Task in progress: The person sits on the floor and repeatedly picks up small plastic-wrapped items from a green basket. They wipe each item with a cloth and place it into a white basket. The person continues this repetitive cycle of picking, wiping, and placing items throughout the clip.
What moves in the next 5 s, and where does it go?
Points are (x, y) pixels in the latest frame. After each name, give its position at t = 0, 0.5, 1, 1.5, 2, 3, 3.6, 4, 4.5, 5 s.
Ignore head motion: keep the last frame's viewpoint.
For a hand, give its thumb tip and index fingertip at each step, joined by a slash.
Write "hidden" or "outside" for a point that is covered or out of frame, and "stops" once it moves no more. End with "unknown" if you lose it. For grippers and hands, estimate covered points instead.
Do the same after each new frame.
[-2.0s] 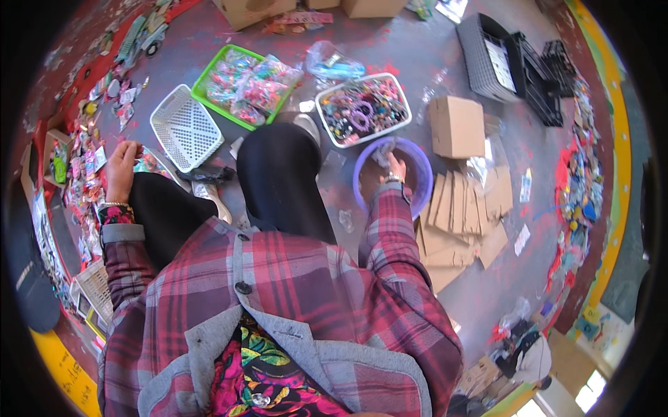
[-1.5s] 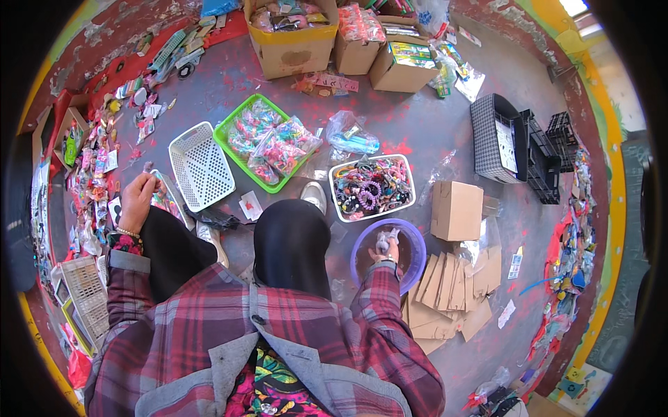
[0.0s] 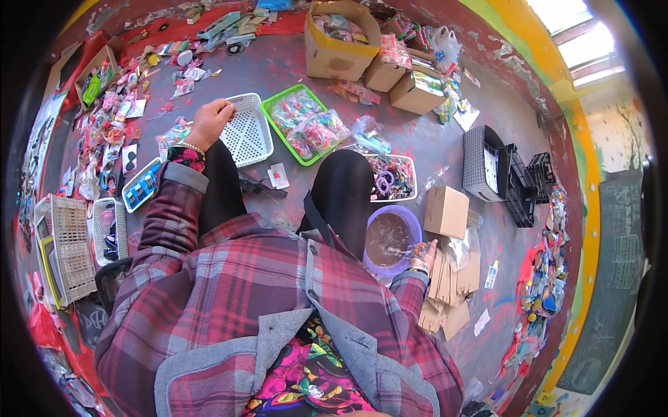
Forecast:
purple-grey cloth: (420, 251) (425, 250) (422, 247) (422, 248) (431, 247) (430, 246) (427, 240) (423, 139) (263, 127) (277, 137)
left hand: (232, 105)/(234, 111) (233, 103)/(234, 109) (228, 104)/(230, 109) (224, 105)/(225, 111) (229, 105)/(230, 110) (227, 106)/(228, 110) (228, 108)/(227, 113) (309, 108)/(322, 113) (238, 133)/(232, 125) (260, 106)/(257, 99)
right hand: (437, 240)/(429, 244) (441, 238)/(434, 245) (439, 238)/(430, 241) (439, 245)/(432, 243) (446, 240)/(445, 236) (447, 238)/(439, 245) (454, 233)/(445, 228) (452, 125)/(431, 107) (295, 119)/(289, 118) (316, 134)/(314, 134)

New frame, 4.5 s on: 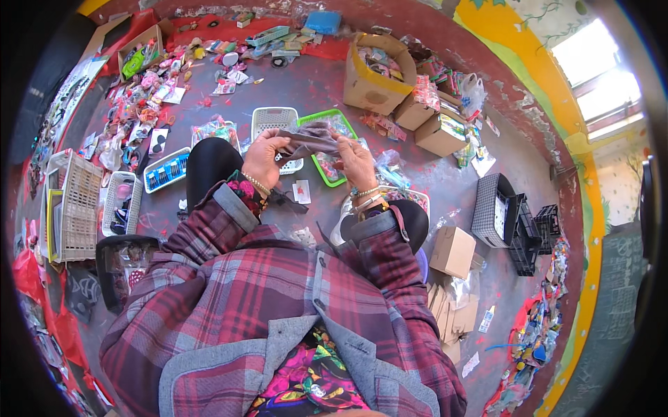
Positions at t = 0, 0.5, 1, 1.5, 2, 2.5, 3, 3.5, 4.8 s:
purple-grey cloth: (310, 139) (322, 150) (327, 154) (415, 142) (429, 161) (429, 171) (436, 156) (339, 138) (378, 155)
clear bag of colorful hair ties: (354, 156) (354, 156) (354, 156) (354, 156) (354, 151) (356, 154) (351, 122) (352, 106) (363, 116)
left hand: (287, 139)/(283, 130) (316, 118)/(316, 111) (375, 191)/(390, 177) (324, 130)/(317, 133) (351, 171)/(362, 165) (344, 174)/(356, 168) (341, 105)/(359, 114) (349, 111)/(361, 115) (339, 103)/(329, 82)
right hand: (341, 138)/(334, 136) (355, 156)/(352, 155) (337, 150)/(329, 148) (428, 137)/(421, 132) (446, 173)/(440, 168) (443, 179)/(437, 175) (442, 142)/(441, 138) (337, 142)/(346, 115) (365, 140)/(369, 128)

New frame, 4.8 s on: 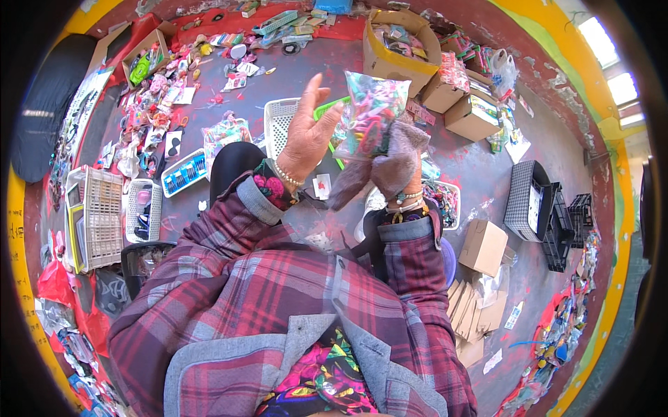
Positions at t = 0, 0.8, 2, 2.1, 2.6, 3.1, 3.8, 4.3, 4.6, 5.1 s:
purple-grey cloth: (391, 162) (302, 174) (374, 170) (380, 177) (384, 171) (387, 184) (385, 185) (382, 171) (438, 186) (447, 196)
clear bag of colorful hair ties: (373, 113) (352, 120) (239, 105) (186, 113) (223, 153) (293, 133) (282, 118) stops
left hand: (336, 105)/(324, 79) (323, 156)/(339, 128) (222, 87)/(258, 76) (168, 103)/(192, 89) (219, 141)/(225, 136) (285, 123)/(282, 126) (274, 166)/(272, 166) (271, 150)/(263, 144) (331, 126)/(334, 123) (348, 170)/(354, 161)
right hand: (375, 144)/(380, 129) (314, 173)/(317, 140) (373, 151)/(358, 143) (387, 153)/(366, 147) (398, 150)/(378, 149) (392, 169)/(370, 175) (389, 177)/(371, 186) (391, 158)/(375, 161) (461, 177)/(450, 161) (470, 193)/(454, 172)

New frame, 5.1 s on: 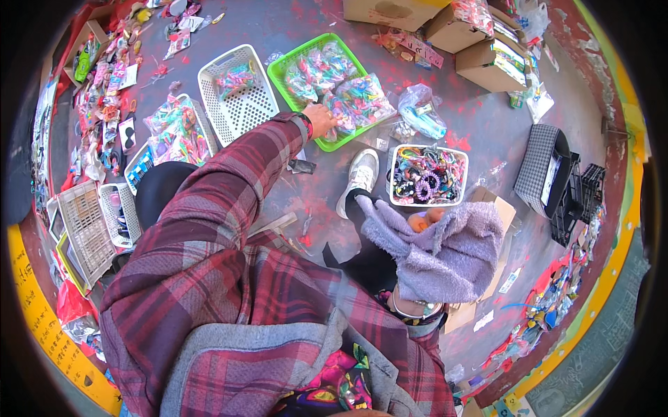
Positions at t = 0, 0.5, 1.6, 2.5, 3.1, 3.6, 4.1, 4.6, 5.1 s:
purple-grey cloth: (444, 250) (436, 244) (423, 238) (410, 207) (260, 220) (333, 215) (346, 237) (357, 245) (304, 263)
clear bag of pink and green hair ties: (332, 123) (329, 123) (333, 118) (237, 206) (272, 178) (280, 266) (238, 273) (309, 253) (230, 248)
left hand: (326, 132)/(334, 121) (324, 130)/(330, 123) (327, 123)/(331, 112) (194, 145)/(260, 127) (272, 194)/(303, 174) (293, 231)/(324, 200) (172, 209)/(258, 179) (292, 221)/(294, 134) (212, 223)/(272, 195)
right hand: (480, 247)/(464, 219) (472, 231)/(457, 221) (469, 206)/(448, 217) (415, 197)/(418, 165) (276, 212)/(272, 175) (326, 194)/(316, 170) (336, 217)/(326, 186) (372, 228)/(351, 192) (256, 272)/(251, 240)

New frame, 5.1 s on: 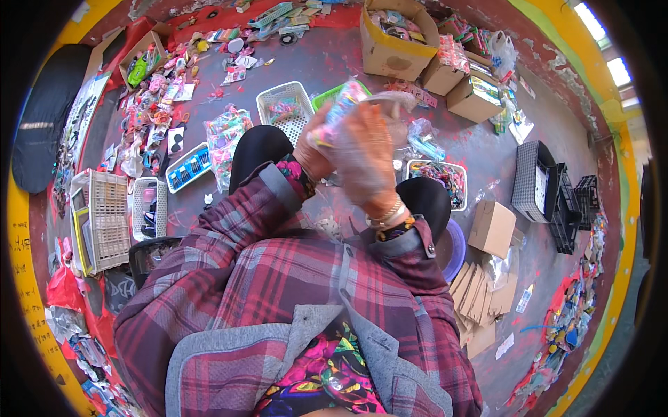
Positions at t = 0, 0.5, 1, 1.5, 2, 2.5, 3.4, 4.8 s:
purple-grey cloth: (376, 130) (343, 154) (402, 153) (370, 158) (383, 156) (384, 156) (449, 165) (421, 155)
clear bag of pink and green hair ties: (337, 115) (336, 124) (335, 133) (297, 137) (293, 119) (292, 125) stops
clear bag of multicolored hair ties: (377, 127) (377, 127) (377, 127) (377, 127) (377, 127) (377, 127) (380, 128) (346, 128)
left hand: (322, 112)/(357, 105) (348, 144)/(363, 128) (313, 109)/(349, 116) (303, 131)/(297, 124) (290, 130)/(299, 117) (300, 127)/(301, 117) (367, 146)/(375, 140) (321, 91)/(357, 106)
right hand: (342, 147)/(348, 116) (366, 130)/(365, 106) (427, 134)/(414, 126) (398, 134)/(382, 127) (406, 142)/(389, 136) (410, 142)/(391, 138) (483, 156)/(465, 139) (396, 149)/(400, 125)

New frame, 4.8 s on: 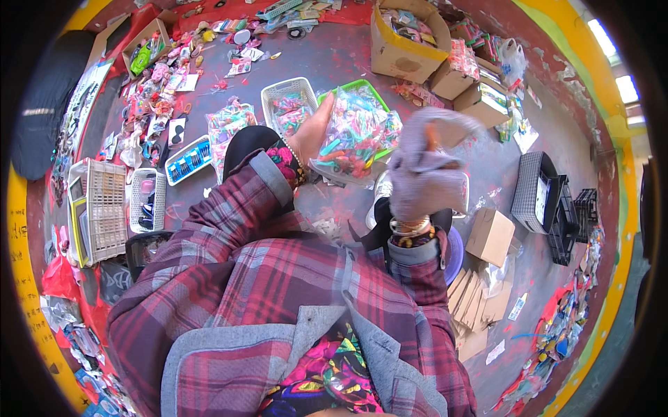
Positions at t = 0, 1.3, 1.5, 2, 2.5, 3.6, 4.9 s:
purple-grey cloth: (428, 167) (381, 156) (356, 175) (382, 150) (391, 140) (388, 151) (400, 185)
clear bag of multicolored hair ties: (353, 133) (333, 124) (340, 126) (355, 124) (332, 123) (311, 104) (299, 138)
left hand: (329, 94)/(365, 112) (314, 91)/(355, 103) (317, 94)/(346, 99) (350, 109)/(353, 94) (313, 101)/(348, 98) (286, 87)/(324, 80) (289, 137)/(288, 139)
right hand: (403, 159)/(409, 134) (401, 140)/(382, 131) (383, 139)/(358, 129) (388, 144)/(369, 135) (384, 155)/(381, 122) (414, 135)/(401, 127) (435, 174)/(420, 163)

